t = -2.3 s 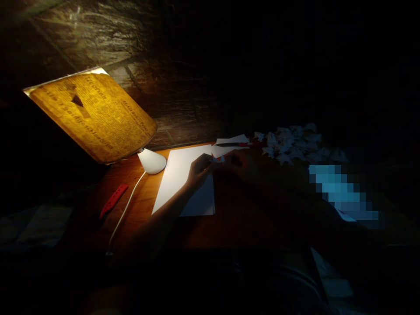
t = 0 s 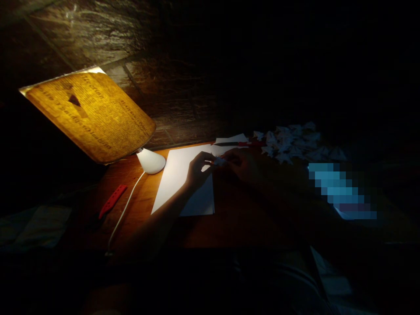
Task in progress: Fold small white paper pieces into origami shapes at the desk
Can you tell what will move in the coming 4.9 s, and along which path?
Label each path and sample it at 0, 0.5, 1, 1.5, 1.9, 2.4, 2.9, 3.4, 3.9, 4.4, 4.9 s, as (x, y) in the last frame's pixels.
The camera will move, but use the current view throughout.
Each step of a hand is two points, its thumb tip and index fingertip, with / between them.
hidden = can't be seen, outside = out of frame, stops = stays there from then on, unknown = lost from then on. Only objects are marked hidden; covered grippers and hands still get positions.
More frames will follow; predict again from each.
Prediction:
small white folded paper piece: (220, 162) (220, 162) (219, 164) (220, 167) (223, 173) (225, 177) stops
left hand: (217, 165)/(215, 161) (217, 165)/(216, 158) (218, 166)/(212, 158) (220, 170)/(218, 168) (222, 174)/(222, 171) (223, 179)/(229, 174) (221, 181)/(228, 175) stops
right hand: (222, 162)/(222, 160) (220, 168)/(219, 159) (219, 162)/(220, 166) (225, 165)/(229, 170) (230, 172)/(236, 173) (230, 168)/(227, 167) (230, 169)/(227, 168) (234, 171)/(229, 173) (233, 171)/(229, 172) (237, 170)/(231, 174) (237, 171)/(232, 176)

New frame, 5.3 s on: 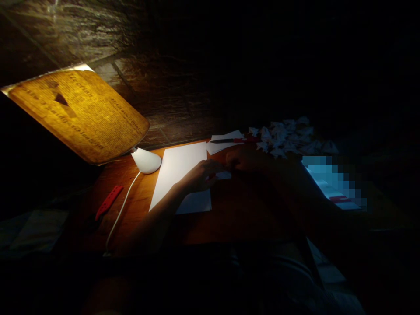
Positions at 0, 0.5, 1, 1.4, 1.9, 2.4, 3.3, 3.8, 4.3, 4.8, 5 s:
small white folded paper piece: (223, 175) (224, 175) (224, 175) (223, 176) (219, 173) (217, 174) (216, 175) (215, 174) (218, 173) stops
left hand: (215, 178)/(227, 172) (215, 177)/(226, 174) (216, 177)/(227, 175) (216, 178)/(224, 175) (218, 178)/(221, 172) (218, 177)/(220, 172) (220, 177)/(218, 174) (220, 178)/(218, 174) (219, 178)/(220, 172) (218, 178)/(223, 171) (218, 178)/(224, 170)
right hand: (234, 167)/(229, 172) (234, 167)/(230, 171) (240, 163)/(228, 169) (238, 167)/(226, 173) (225, 162)/(226, 164) (224, 164)/(226, 166) (225, 164)/(229, 166) (223, 165)/(227, 169) (226, 163)/(227, 166) (223, 164)/(229, 163) (224, 159)/(229, 161)

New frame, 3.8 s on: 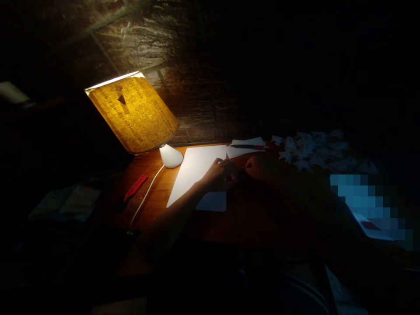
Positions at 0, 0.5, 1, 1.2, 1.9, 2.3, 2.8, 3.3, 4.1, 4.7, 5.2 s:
left hand: (237, 181)/(236, 178) (236, 181)/(238, 176) (236, 181)/(241, 176) (236, 181)/(242, 174) (234, 181)/(239, 176) (235, 181)/(240, 175) (235, 181)/(242, 175) stops
right hand: (242, 170)/(245, 174) (245, 168)/(245, 171) (242, 169)/(248, 168) (243, 163)/(247, 166) (238, 169)/(246, 167) (239, 169)/(246, 167) (241, 168)/(245, 167) (241, 169)/(246, 167) (246, 169)/(241, 168) stops

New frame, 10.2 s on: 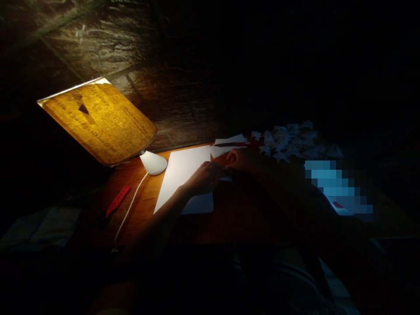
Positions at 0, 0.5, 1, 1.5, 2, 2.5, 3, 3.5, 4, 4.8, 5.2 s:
small white folded paper piece: (226, 179) (226, 178) (226, 178) (225, 177) (225, 177) (225, 177) (225, 177) (225, 177) (225, 177) (222, 173) (222, 169)
left hand: (217, 179)/(228, 178) (217, 180)/(229, 177) (217, 180)/(227, 177) (217, 180)/(228, 177) (218, 180)/(228, 176) (221, 176)/(225, 174) (220, 178)/(226, 173) (220, 178)/(227, 171) (220, 178)/(229, 172) (219, 170)/(222, 170) (222, 174)/(227, 173)
right hand: (227, 169)/(228, 162) (228, 168)/(228, 162) (228, 173)/(227, 162) (228, 173)/(226, 163) (226, 173)/(225, 163) (227, 172)/(226, 163) (228, 172)/(226, 163) (228, 171)/(226, 164) (229, 171)/(226, 164) (227, 167)/(225, 164) (227, 173)/(224, 169)

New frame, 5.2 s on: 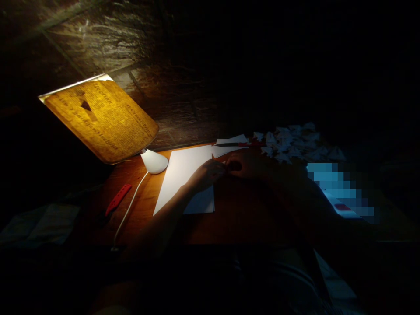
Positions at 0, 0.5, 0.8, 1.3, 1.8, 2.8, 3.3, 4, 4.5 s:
small white folded paper piece: (223, 169) (224, 168) (225, 172) (230, 175) (232, 175) stops
left hand: (223, 174)/(228, 173) (220, 175)/(227, 173) (223, 180)/(230, 174) (226, 184)/(236, 174) (226, 186)/(237, 177) stops
right hand: (229, 173)/(226, 169) (232, 170)/(228, 169) (231, 166)/(228, 168) (233, 166)/(233, 167) (233, 164)/(233, 166) (234, 165)/(235, 167) (234, 165)/(235, 167) (234, 165)/(235, 166) (233, 164)/(232, 161)

